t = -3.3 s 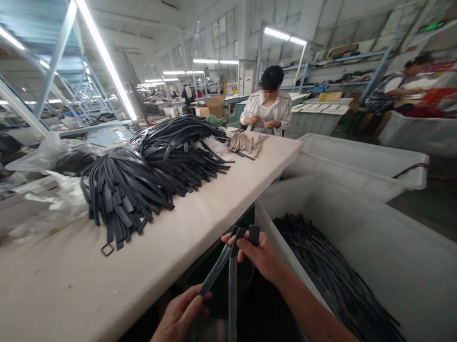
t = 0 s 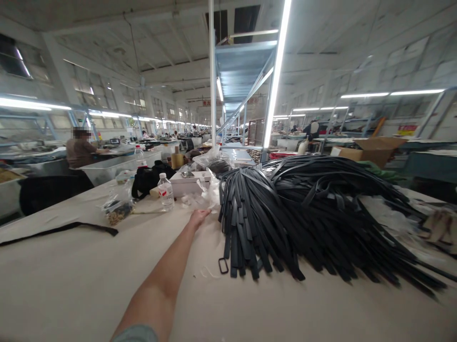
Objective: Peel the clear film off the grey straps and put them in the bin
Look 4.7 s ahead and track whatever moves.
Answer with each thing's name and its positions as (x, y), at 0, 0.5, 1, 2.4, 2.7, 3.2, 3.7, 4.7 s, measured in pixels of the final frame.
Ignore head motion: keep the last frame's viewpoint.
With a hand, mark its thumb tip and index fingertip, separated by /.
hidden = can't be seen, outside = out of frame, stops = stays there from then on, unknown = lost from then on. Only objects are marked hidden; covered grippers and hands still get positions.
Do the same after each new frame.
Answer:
clear film sleeve: hidden (217, 193) outside outside outside outside outside outside
left hand: (210, 207)/(208, 210) (226, 199)/(225, 202) outside outside outside outside unknown

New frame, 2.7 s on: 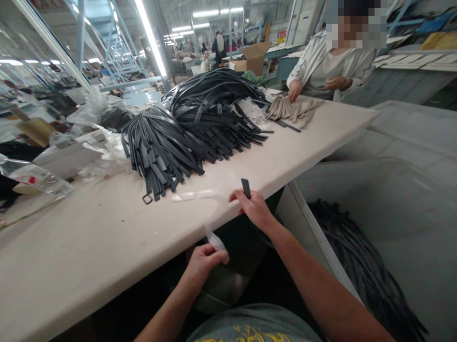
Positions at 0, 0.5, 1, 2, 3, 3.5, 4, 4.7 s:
dark grey strap: (247, 190) (243, 250) (262, 280) (258, 257) (260, 259) (263, 259) (273, 274) (288, 303)
clear film sleeve: (214, 233) (232, 220) (247, 233) (237, 243) (243, 249) (247, 249) (249, 252) (264, 274)
left hand: (228, 252)/(227, 259) (229, 227)/(231, 230) (261, 267)/(261, 274) (248, 249)/(250, 251) (256, 257)/(259, 258) (253, 253)/(256, 253) (244, 248)/(247, 249) (247, 243)/(255, 250)
right hand: (233, 192)/(228, 201) (229, 256)/(229, 273) (251, 292)/(250, 305) (265, 259)/(261, 240) (271, 263)/(262, 251) (266, 264)/(258, 250) (298, 288)/(272, 279) (317, 293)/(306, 302)

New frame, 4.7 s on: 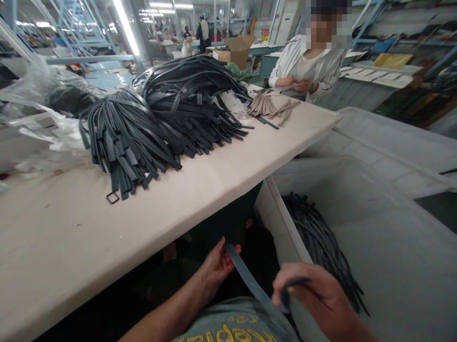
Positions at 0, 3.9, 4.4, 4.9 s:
bunch of dark grey straps: hidden (154, 154) (187, 186) (186, 202)
right hand: (285, 285)/(275, 294) (159, 167)/(161, 168) (191, 207)/(195, 209) (217, 193)/(218, 176)

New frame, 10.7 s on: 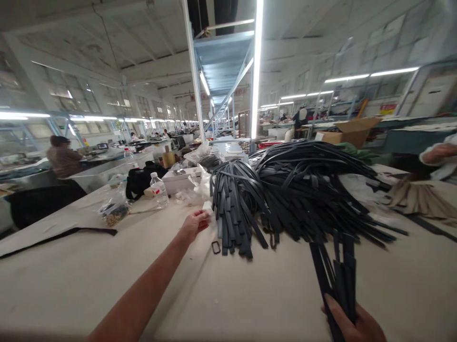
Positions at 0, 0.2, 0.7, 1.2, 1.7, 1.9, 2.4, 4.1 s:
bunch of dark grey straps: (341, 294) (340, 302) (339, 300) (338, 299) (351, 310) outside outside outside
clear film sleeve: (207, 208) (214, 220) (235, 260) (232, 264) (247, 275) (253, 280) (257, 286) (237, 263)
left hand: (210, 213)/(209, 213) (217, 219)/(215, 218) (231, 233)/(228, 242) (219, 269)/(230, 260) (263, 274)/(261, 282) (271, 295)/(268, 298) (276, 294)/(286, 307) (258, 286)/(255, 287)
right hand: (327, 295)/(326, 304) (326, 295)/(325, 307) (329, 297)/(325, 302) (331, 301)/(326, 304) (338, 306)/(332, 315) outside outside/(317, 331) outside

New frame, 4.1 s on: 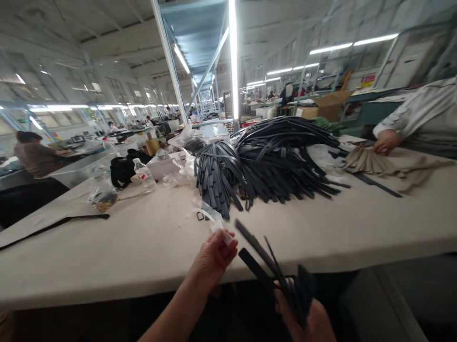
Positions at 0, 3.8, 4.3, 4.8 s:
bunch of dark grey straps: (293, 290) hidden hidden (225, 275)
clear film sleeve: (216, 222) (176, 224) stops
grey strap in clear film: (253, 266) (94, 298) (123, 287) (138, 283)
left hand: (226, 230)/(225, 233) (116, 297)/(133, 297) (24, 286)/(53, 270) (155, 297)/(166, 297)

